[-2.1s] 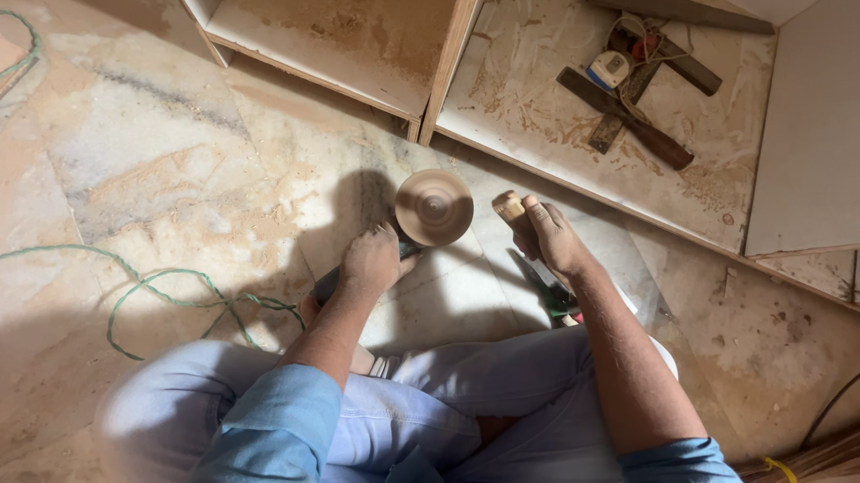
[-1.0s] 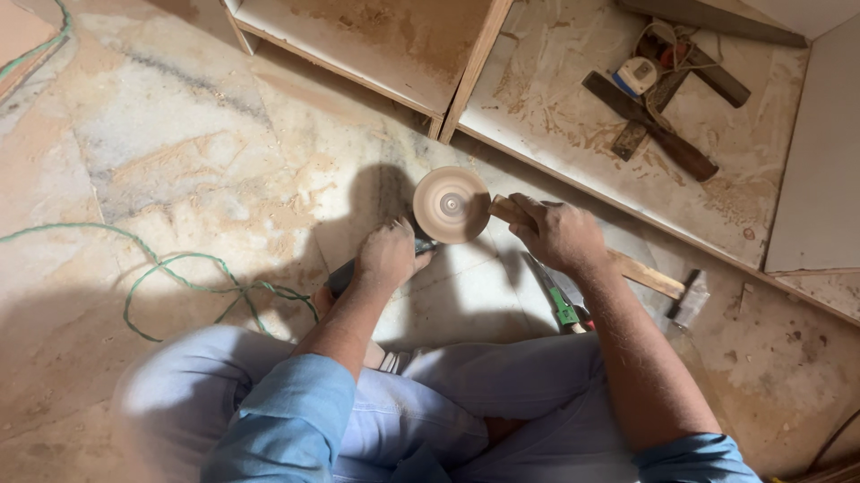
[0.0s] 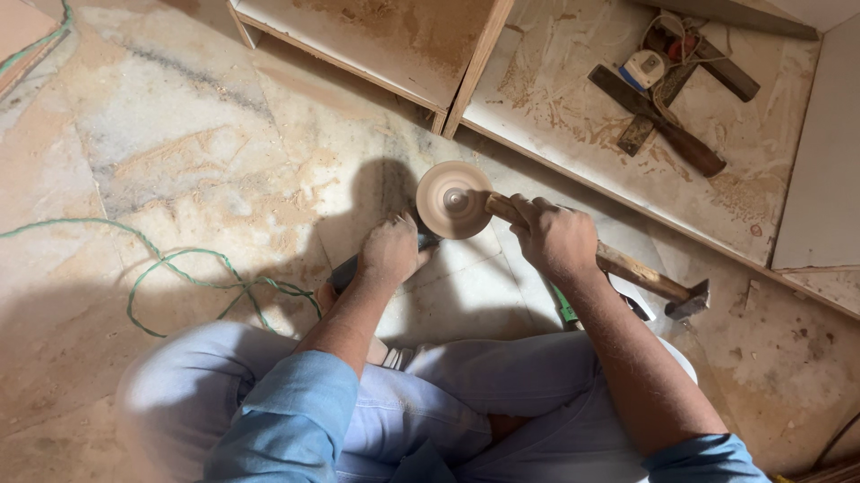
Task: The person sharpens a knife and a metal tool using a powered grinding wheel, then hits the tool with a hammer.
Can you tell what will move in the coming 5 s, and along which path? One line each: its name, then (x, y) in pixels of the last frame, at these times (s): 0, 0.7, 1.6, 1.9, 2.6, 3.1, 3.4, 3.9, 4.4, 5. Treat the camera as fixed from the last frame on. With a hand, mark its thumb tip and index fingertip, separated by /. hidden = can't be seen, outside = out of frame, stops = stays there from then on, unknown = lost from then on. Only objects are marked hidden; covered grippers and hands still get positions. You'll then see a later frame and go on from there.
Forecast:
hammer with wooden handle: (597, 254) (586, 266) (600, 271) (588, 276) (593, 256) (604, 254) (602, 256) (588, 264) stops
right hand: (512, 228)/(513, 198) (501, 236)/(514, 221) (500, 248)/(518, 233) (512, 230)/(528, 240) (517, 209)/(518, 214) (506, 218)/(512, 209) (501, 228)/(508, 215) (517, 216)/(522, 229) stops

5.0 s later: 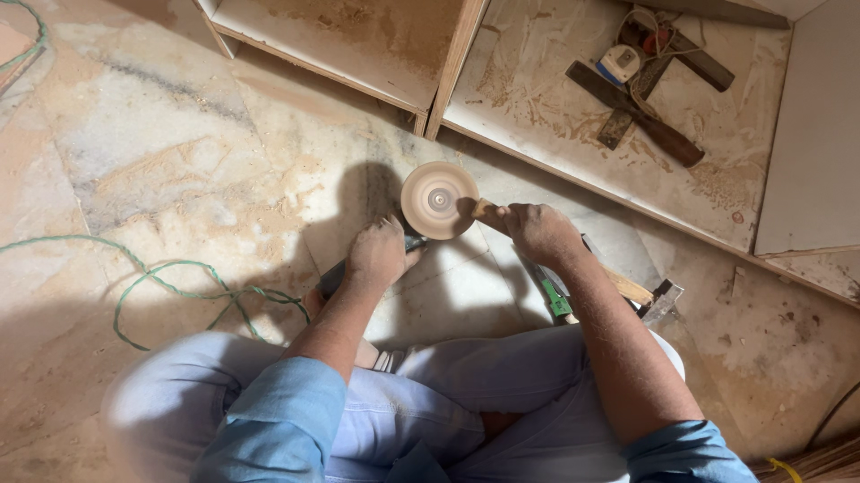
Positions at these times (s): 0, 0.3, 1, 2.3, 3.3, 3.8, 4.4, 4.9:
hammer with wooden handle: (575, 258) (576, 260) (556, 266) (563, 244) (585, 259) (585, 260) (572, 262) (568, 252)
left hand: (421, 254)/(386, 230) (422, 252)/(387, 228) (422, 255)/(385, 231) (420, 255)/(386, 230) (398, 240)/(388, 227) (396, 238)/(387, 229) (423, 253)/(386, 230) (420, 255)/(386, 229)
right hand: (503, 209)/(515, 225) (494, 218)/(507, 222) (513, 207)/(506, 231) (497, 213)/(503, 187) (487, 235)/(493, 212) (487, 241)/(491, 223) (510, 212)/(509, 235) (492, 227)/(506, 219)

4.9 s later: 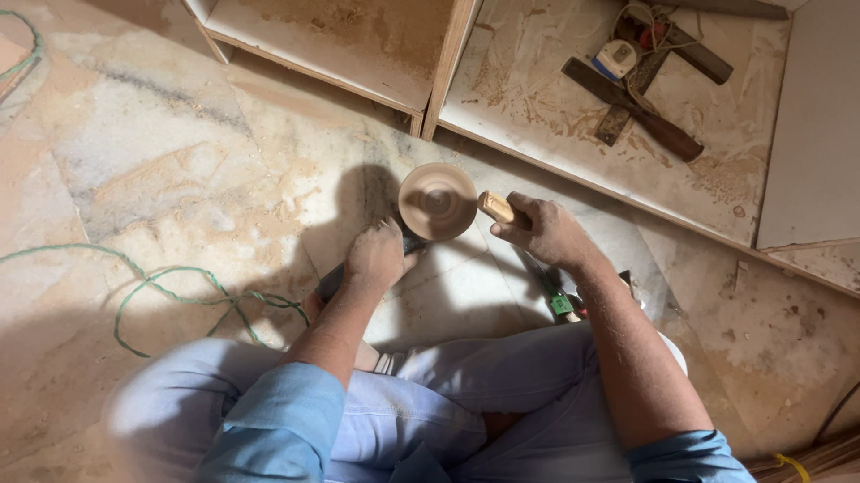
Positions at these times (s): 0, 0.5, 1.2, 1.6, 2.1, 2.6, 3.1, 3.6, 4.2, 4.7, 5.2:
hammer with wooden handle: (567, 252) (557, 251) (582, 252) (583, 253) (589, 255) (585, 237) (649, 252) (460, 249) (417, 205) (443, 227) (467, 250)
blue angle grinder with sanding disc: (399, 237) (398, 238) (399, 238) (399, 238) (401, 237) (399, 241) (405, 259) (426, 267) stops
left hand: (419, 257)/(385, 231) (418, 256)/(386, 231) (416, 254)/(385, 232) (415, 250)/(383, 232) (398, 242)/(386, 231) (413, 253)/(383, 217) (376, 270)/(355, 264) (411, 185)/(435, 171) (403, 197)/(419, 144) (440, 251)/(441, 203) (485, 294)/(469, 249)
right hand: (491, 228)/(505, 220) (498, 216)/(514, 220) (488, 223)/(500, 203) (490, 226)/(500, 211) (493, 235)/(505, 222) (533, 207)/(554, 191) (743, 199)/(740, 186) (502, 394)/(507, 344) (463, 321)/(447, 306) (429, 338)/(439, 328) (427, 303)/(431, 282)

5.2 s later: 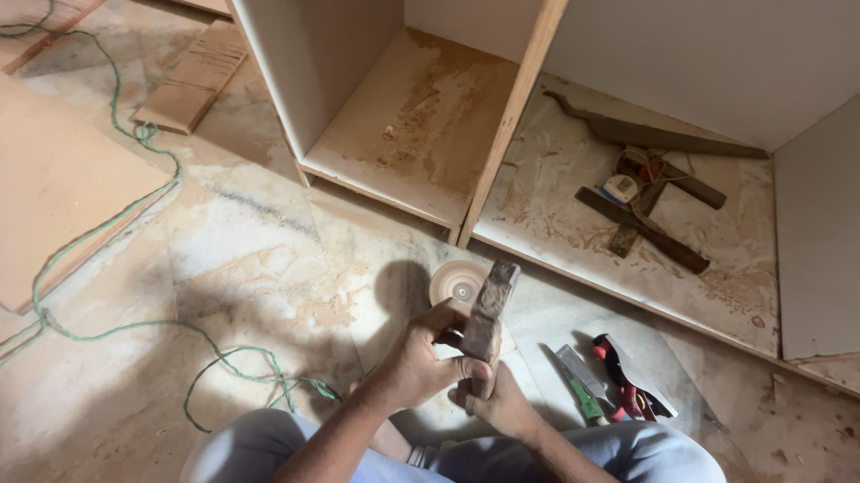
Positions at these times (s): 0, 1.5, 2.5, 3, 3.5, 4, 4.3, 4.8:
hammer with wooden handle: (484, 342) (465, 346) (433, 332) (430, 341) (436, 347) (444, 357) (449, 356) (451, 354)
left hand: (492, 373)/(481, 337) (378, 332)/(424, 343) (377, 278)/(411, 273) (377, 284)/(417, 279) (385, 282)/(420, 281) (433, 301)/(435, 285) (434, 300)/(436, 284) (419, 286)/(430, 285)
right hand: (453, 393)/(457, 374) (486, 353)/(503, 350) (461, 369)/(457, 365) (446, 382)/(448, 377) (455, 383)/(433, 390) (469, 370)/(433, 404) (474, 364)/(437, 408) (475, 364)/(439, 406)

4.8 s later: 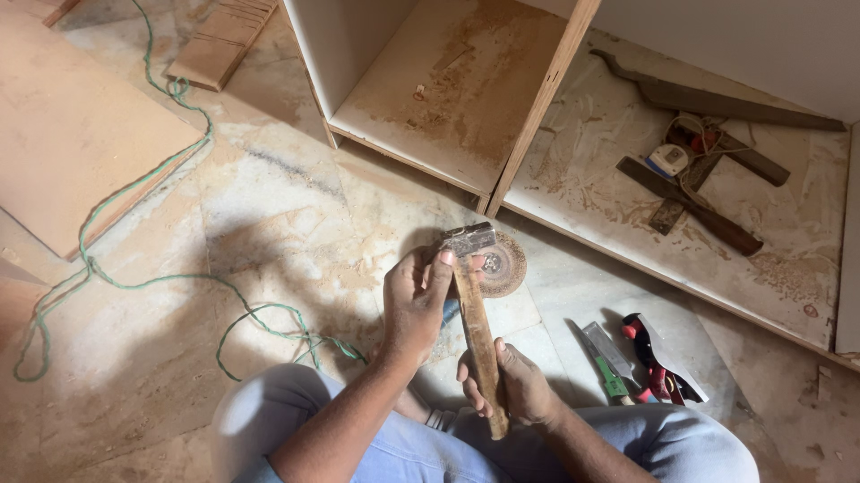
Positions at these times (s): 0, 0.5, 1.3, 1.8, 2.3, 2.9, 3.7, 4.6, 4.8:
hammer with wooden handle: (478, 326) (480, 324) (486, 329) (483, 325) (479, 327) (539, 324) (536, 362) (531, 337) (545, 365)
left hand: (448, 255)/(460, 254) (455, 263)/(466, 255) (465, 267)/(463, 257) (458, 262)/(462, 248) (473, 277)/(453, 255) (534, 333)/(520, 312) (538, 343)/(538, 342) (539, 339)/(532, 336) (540, 368)/(537, 358)
right hand: (503, 337)/(464, 376) (506, 336)/(466, 376) (507, 335)/(476, 383) (508, 333)/(471, 376) (493, 350)/(466, 369) (507, 328)/(507, 308) (493, 323)/(511, 296) (490, 336)/(496, 326) (498, 339)/(505, 327)

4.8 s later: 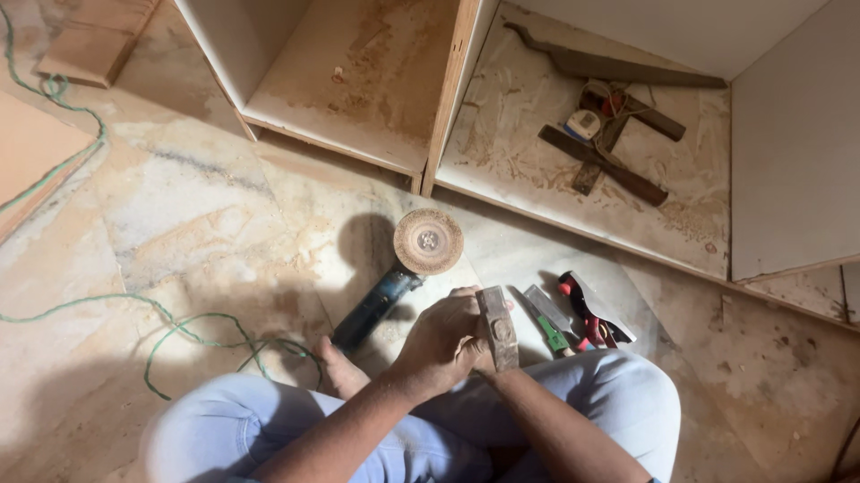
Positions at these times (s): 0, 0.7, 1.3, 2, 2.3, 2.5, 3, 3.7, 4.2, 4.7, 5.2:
hammer with wooden handle: (492, 338) (468, 302) (450, 306) (452, 303) (452, 324) (451, 316) (457, 302) (470, 309) (462, 307) (469, 298) (469, 301)
left hand: (485, 340)/(481, 331) (473, 307)/(478, 297) (454, 298)/(476, 302) (464, 294)/(474, 296) (461, 314)/(476, 319) (462, 298)/(474, 298) (462, 300)/(463, 270) (464, 309)/(465, 296) (455, 304)/(459, 282) (480, 330)/(464, 287) (474, 317)/(466, 296)
right hand: (447, 320)/(453, 307) (442, 309)/(444, 293) (436, 318)/(444, 300) (430, 311)/(441, 299) (433, 305)/(439, 290) (431, 310)/(436, 292) (445, 322)/(446, 299) (444, 328)/(450, 313) (440, 329)/(448, 317) stops

